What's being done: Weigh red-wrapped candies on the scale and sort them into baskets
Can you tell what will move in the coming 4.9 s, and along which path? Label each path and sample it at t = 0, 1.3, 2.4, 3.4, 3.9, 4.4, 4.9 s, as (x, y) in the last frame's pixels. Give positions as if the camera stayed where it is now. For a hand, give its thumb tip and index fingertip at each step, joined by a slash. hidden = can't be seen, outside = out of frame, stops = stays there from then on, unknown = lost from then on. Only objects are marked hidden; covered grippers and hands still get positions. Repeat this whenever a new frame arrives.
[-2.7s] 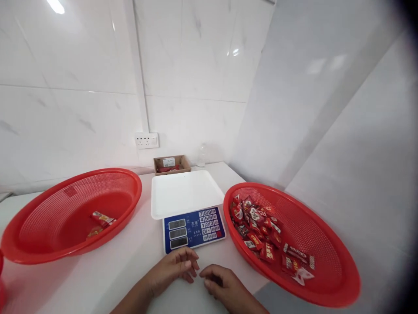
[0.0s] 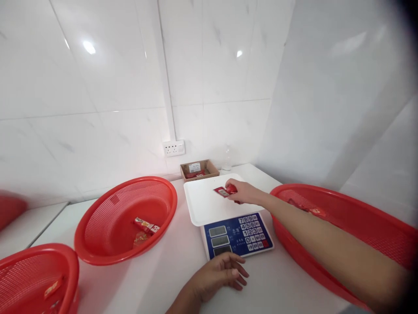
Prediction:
handful of red-wrapped candies: (227, 191) (214, 199) (211, 200) (214, 202) stops
orange-red wrapped candy: hidden hidden hidden hidden hidden (298, 222) (232, 208)
left hand: (239, 274)/(244, 263) (239, 275)/(243, 263) (240, 277)/(244, 264) (242, 278)/(245, 264) (243, 279)/(245, 265) (243, 281)/(244, 266) (245, 283)/(245, 266)
right hand: (230, 198)/(226, 190) (218, 192)/(217, 184) (202, 200)/(203, 193) unknown

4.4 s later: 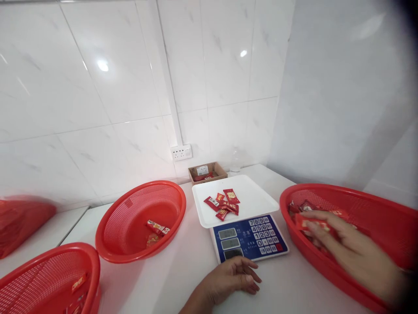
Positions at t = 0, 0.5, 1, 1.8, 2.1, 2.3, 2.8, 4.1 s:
handful of red-wrapped candies: (223, 203) (223, 203) (223, 203) (229, 202) (231, 197) (236, 200) (230, 203) (233, 202)
orange-red wrapped candy: (313, 224) (241, 210) (243, 206) (243, 206) (243, 206) (243, 206) hidden hidden
left hand: (255, 284)/(257, 269) (257, 286)/(257, 269) (267, 291)/(265, 288) (235, 212)/(237, 205) (234, 206)/(233, 195) (247, 205)/(244, 193) (247, 215)/(248, 208) (235, 210)/(234, 199)
right hand: (295, 222)/(288, 213) (246, 213)/(238, 204) (246, 270)/(251, 282) (253, 300)/(245, 298) (253, 299)/(244, 297) (252, 298)/(244, 296) (251, 298)/(242, 295) (251, 294)/(243, 296)

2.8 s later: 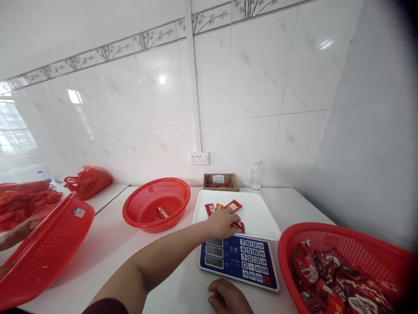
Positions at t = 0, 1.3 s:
left hand: (236, 229)/(241, 224) (227, 221)/(230, 211)

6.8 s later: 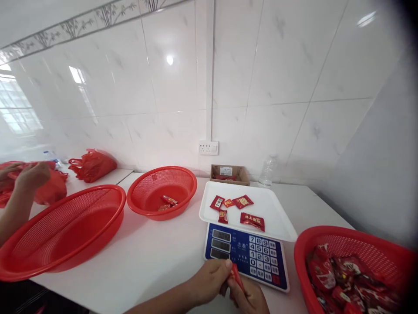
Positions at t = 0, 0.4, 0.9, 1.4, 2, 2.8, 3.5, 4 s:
orange-red wrapped candy: (236, 276) (230, 271) (225, 269) (228, 268) (240, 265) (238, 274) (246, 280) (241, 278)
small red and gold candy: (229, 203) (229, 203) (229, 203) (229, 203) (231, 201) (229, 263) (233, 274) (231, 274)
left hand: (231, 256)/(232, 287) (229, 253)/(230, 276) (237, 266)/(229, 282) (240, 267)/(232, 284) (232, 206)/(233, 204) (239, 273)/(232, 263) (235, 266)/(234, 276) (231, 262)/(225, 273)

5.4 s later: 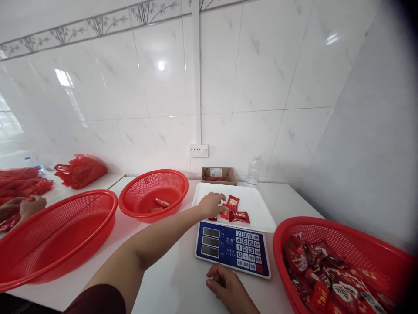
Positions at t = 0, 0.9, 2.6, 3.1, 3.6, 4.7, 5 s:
red plastic basket: (154, 195) (154, 195) (136, 248) (58, 235) stops
red plastic basket with sticker: (56, 236) (56, 236) (56, 236) (156, 187) (159, 190) stops
handful of red-wrapped candies: (231, 210) (225, 202) (220, 206) (220, 206) (220, 206) (220, 206) (224, 205)
left hand: (229, 208)/(227, 202) (238, 212)/(229, 199) (117, 215)/(123, 204) (129, 197)/(139, 193) (178, 209)/(180, 199) (191, 193)/(193, 189) (229, 221)/(224, 194)

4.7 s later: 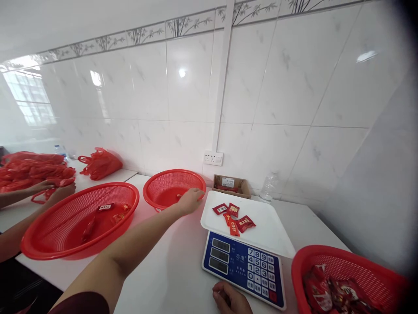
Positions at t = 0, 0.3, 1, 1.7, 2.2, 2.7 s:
handful of red-wrapped candies: (234, 217) (237, 218) (241, 219) (241, 219) (244, 220) (177, 197)
left hand: (204, 200)/(206, 195) (242, 236)/(237, 206) (218, 201)/(222, 196) (200, 189)/(197, 184) (252, 228)/(247, 217) (210, 196)/(217, 191)

